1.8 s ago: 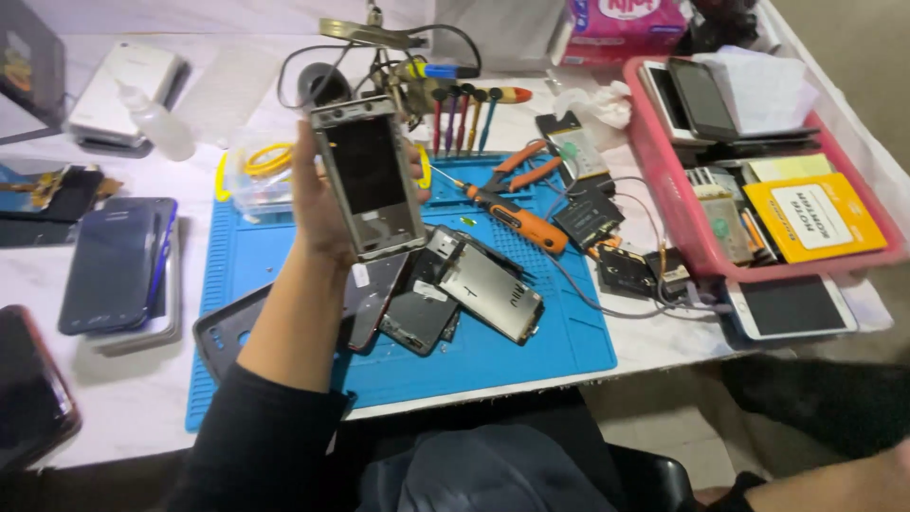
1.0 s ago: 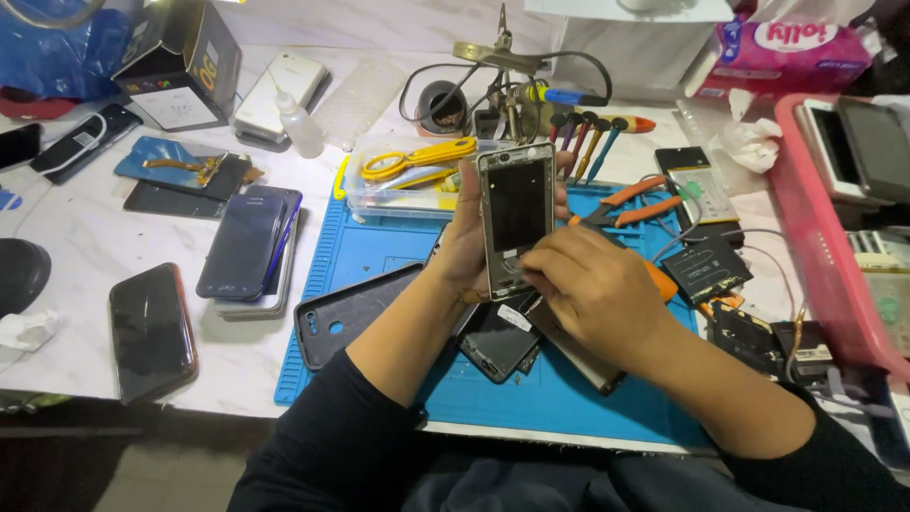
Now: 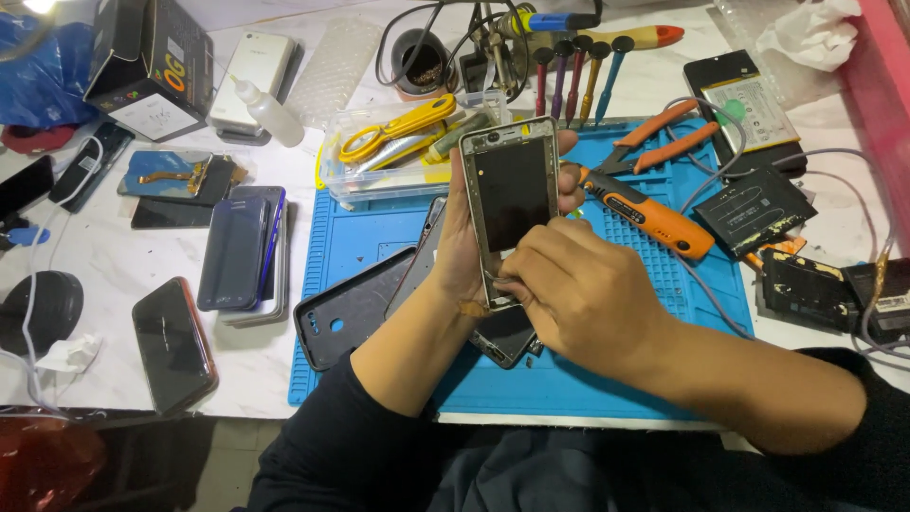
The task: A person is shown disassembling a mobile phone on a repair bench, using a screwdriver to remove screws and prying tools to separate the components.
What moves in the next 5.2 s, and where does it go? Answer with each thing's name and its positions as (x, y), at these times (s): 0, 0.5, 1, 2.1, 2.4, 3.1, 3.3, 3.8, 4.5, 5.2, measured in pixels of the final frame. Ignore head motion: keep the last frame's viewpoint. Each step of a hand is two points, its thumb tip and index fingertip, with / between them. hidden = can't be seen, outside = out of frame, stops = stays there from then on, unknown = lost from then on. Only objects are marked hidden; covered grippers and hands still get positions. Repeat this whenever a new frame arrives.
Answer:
silver phone frame with black panel: (515, 212) (517, 205) (525, 211) (541, 240) (543, 247) (545, 256) (542, 252) (520, 234) (530, 243) (500, 219)
small thin metal pry blade: hidden (499, 235) (502, 226) (510, 252) (510, 255) (509, 261) hidden hidden hidden hidden
left hand: (453, 148)/(568, 137) (436, 188)/(560, 134) (450, 164)/(562, 140) (483, 182)/(605, 168) (494, 188)/(605, 186) (495, 187)/(604, 197) (486, 173)/(596, 188) (453, 167)/(567, 161) (457, 166)/(567, 166) (427, 146)/(530, 136)
right hand: (506, 266)/(515, 272) (515, 245)/(521, 238) (517, 251)/(520, 232) (536, 246)/(516, 229) (537, 236)/(522, 228) (539, 245)/(519, 236) (530, 252)/(516, 245) (509, 268)/(510, 273) (518, 259)/(506, 253) (492, 271)/(519, 291)

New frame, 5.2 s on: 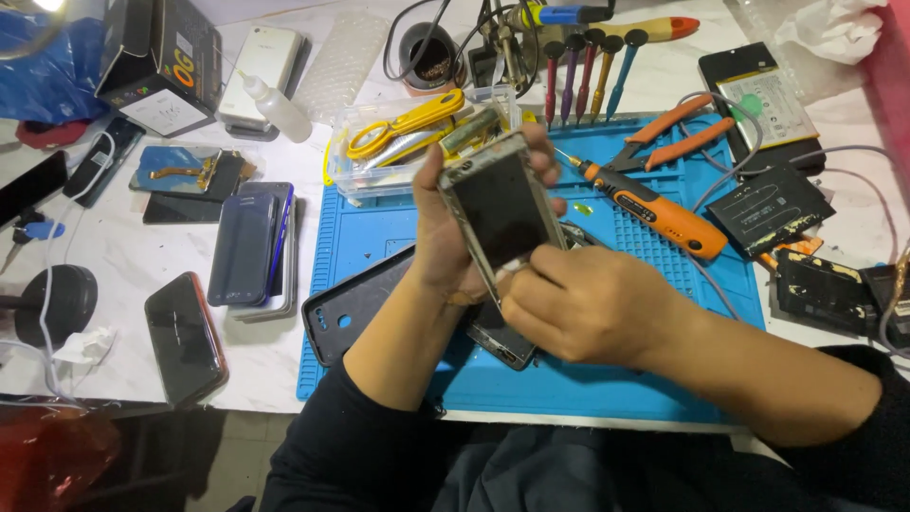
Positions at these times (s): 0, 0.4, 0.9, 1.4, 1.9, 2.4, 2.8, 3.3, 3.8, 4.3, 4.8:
silver phone frame with black panel: (509, 220) (518, 229) (486, 213) (519, 222) (525, 222) (524, 226) (521, 222) (528, 221) (499, 213) (496, 222) (490, 220)
small thin metal pry blade: hidden hidden hidden (564, 163) (574, 161) (569, 171) (593, 157) (587, 168) (556, 188) stops
left hand: (435, 147)/(540, 136) (448, 154)/(549, 144) (404, 141)/(523, 117) (455, 142)/(555, 142) (453, 161)/(549, 151) (455, 192)/(554, 159) (465, 209)/(547, 159) (486, 233)/(549, 165) (435, 221)/(502, 157) (427, 230)/(506, 177) (425, 225)/(499, 175)
right hand: (501, 274)/(527, 294) (507, 269)/(527, 287) (526, 281)/(523, 267) (577, 184)/(581, 172) (590, 173)/(589, 151) (577, 182)/(588, 175) (598, 179)/(573, 162) (578, 187)/(570, 170) (547, 208)/(532, 177) (547, 208)/(533, 185) (550, 208)/(539, 193)

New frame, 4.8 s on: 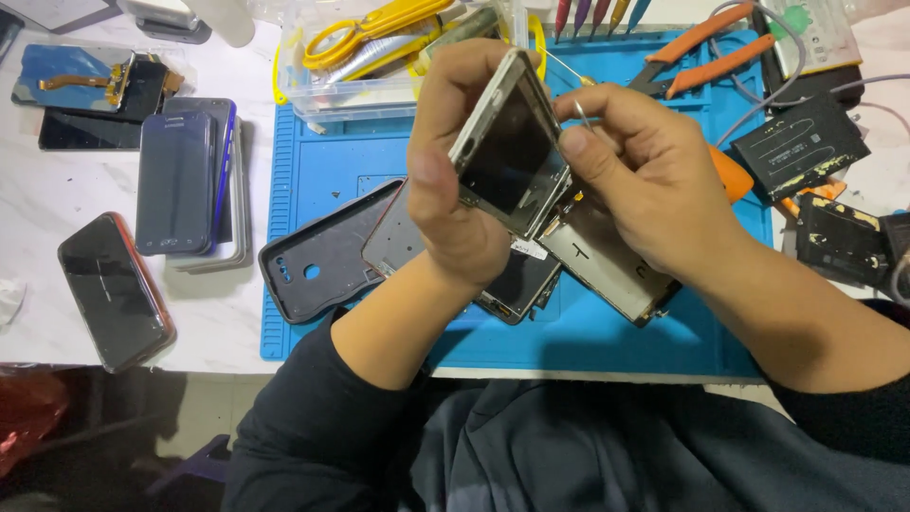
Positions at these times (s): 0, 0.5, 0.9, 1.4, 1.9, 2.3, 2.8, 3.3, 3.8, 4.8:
silver phone frame with black panel: (512, 149) (475, 141) (429, 113) (465, 56) (425, 62) (423, 68) (412, 75) (410, 73) (417, 73) (439, 52)
small thin metal pry blade: (582, 115) (571, 117) (571, 109) (593, 88) (573, 114) (533, 161) (531, 155) (531, 162) (520, 182) (593, 90)
left hand: (424, 154)/(522, 83) (363, 161)/(462, 62) (275, 122)/(375, 28) (321, 47)/outside (318, 92)/(517, 20) (334, 129)/(503, 35) (323, 143)/(470, 27) (323, 152)/(468, 28) (331, 155)/(473, 27) (462, 48)/outside
right hand: (568, 136)/(551, 117) (556, 138)/(531, 128) (560, 128)/(534, 115) (580, 106)/(577, 118) (572, 134)/(555, 115) (535, 169)/(557, 183) (535, 166)/(563, 181) (524, 186)/(551, 197) (519, 196)/(547, 206) (591, 109)/(572, 100)

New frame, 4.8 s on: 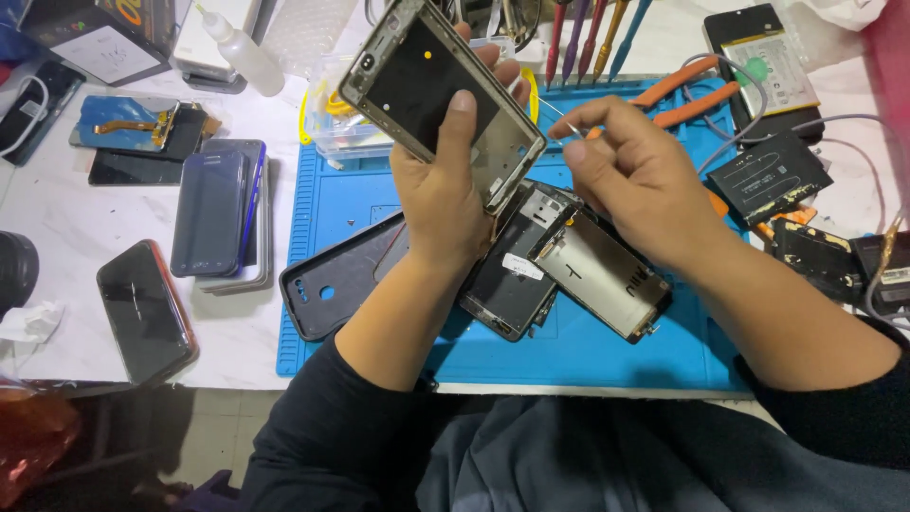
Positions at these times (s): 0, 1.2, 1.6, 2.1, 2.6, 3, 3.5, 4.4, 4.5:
silver phone frame with black panel: (444, 102) (565, 136) (486, 119) (531, 124) (573, 148) (567, 148) (471, 101) (566, 144) (565, 144)
small thin metal pry blade: (574, 131) (633, 92) (576, 136) (631, 99) (669, 69) (654, 80) (556, 132) (662, 71) (662, 72)
left hand: (462, 99)/(459, 41) (572, 152)/(572, 144) (512, 129)/(494, 103) (552, 131)/(546, 121) (590, 155)/(587, 129) (584, 156)/(577, 135) (498, 115)/(494, 93) (582, 153)/(580, 130) (583, 155)/(580, 134)
right hand: (572, 147)/(557, 139) (626, 112)/(613, 111) (567, 147)/(550, 139) (621, 117)/(601, 100) (660, 87)/(641, 71) (642, 100)/(624, 87) (559, 155)/(546, 136) (652, 92)/(634, 76) (652, 94)/(635, 77)

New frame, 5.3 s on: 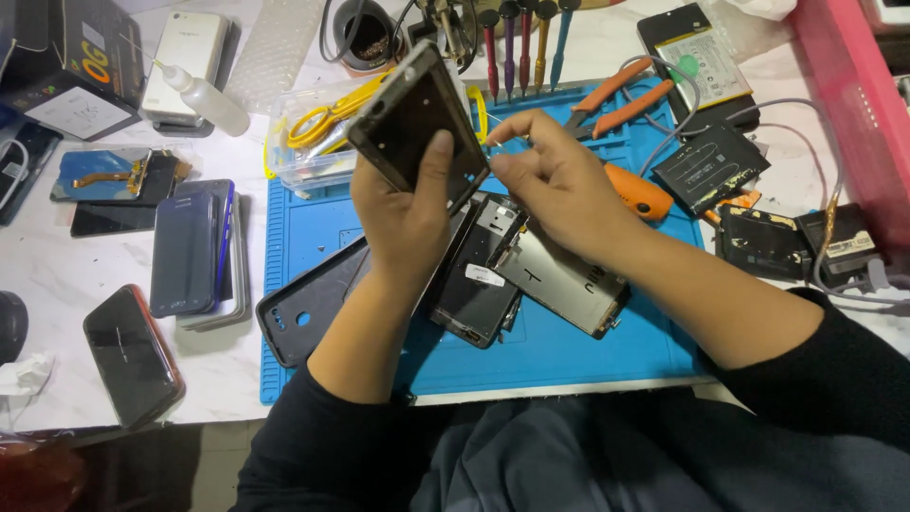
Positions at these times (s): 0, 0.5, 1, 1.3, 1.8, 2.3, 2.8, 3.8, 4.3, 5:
silver phone frame with black panel: (422, 131) (413, 130) (489, 159) (488, 163) (447, 151) (385, 130) (425, 117) (490, 159) (481, 159) (495, 170)
small thin metal pry blade: (496, 146) (506, 142) (554, 100) (556, 97) (519, 135) (506, 135) (535, 111) (615, 46) (550, 99) (552, 94)
left hand: (454, 143)/(447, 130) (433, 130)/(436, 122) (504, 168)/(498, 164) (503, 169)/(500, 157) (470, 160)/(459, 140) (406, 133)/(400, 113) (449, 148)/(447, 111) (496, 188)/(524, 135) (487, 158)/(515, 134) (496, 168)/(505, 136)
right hand: (500, 159)/(494, 145) (510, 157)/(500, 142) (550, 117)/(533, 103) (550, 116)/(537, 101) (514, 150)/(502, 136) (506, 150)/(490, 149) (526, 125)/(525, 130) (626, 60)/(586, 58) (561, 111)/(533, 101) (557, 115)/(534, 102)

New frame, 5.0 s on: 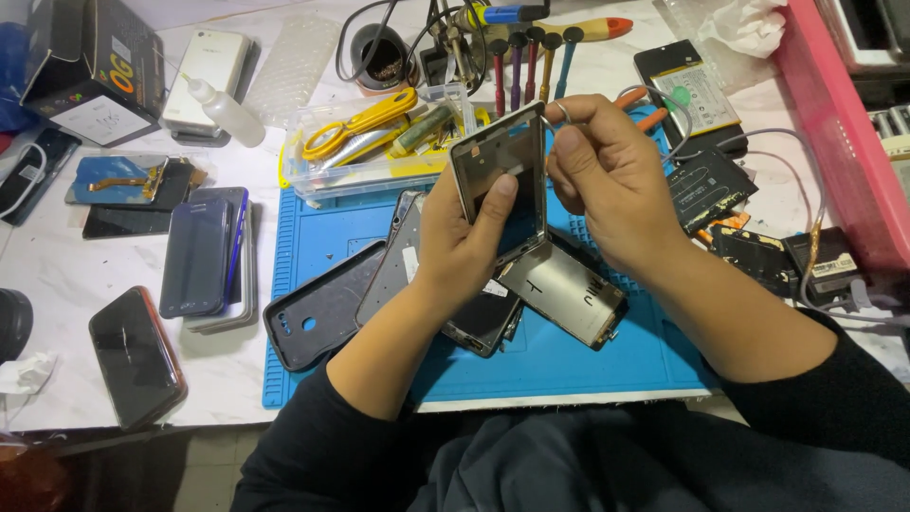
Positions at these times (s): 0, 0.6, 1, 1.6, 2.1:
silver phone frame with black panel: (505, 182) (502, 182) (434, 176) (432, 158) (499, 183)
small thin metal pry blade: (559, 114) (562, 122) (511, 163) (528, 151) (550, 126)
left hand: (506, 180)/(514, 151) (504, 185)/(514, 164) (427, 180)/(433, 150) (418, 152)/(437, 147) (498, 181)/(508, 164)
right hand: (563, 133)/(542, 121) (558, 143)/(539, 121) (508, 185)/(486, 154) (530, 167)/(501, 143) (550, 145)/(533, 130)

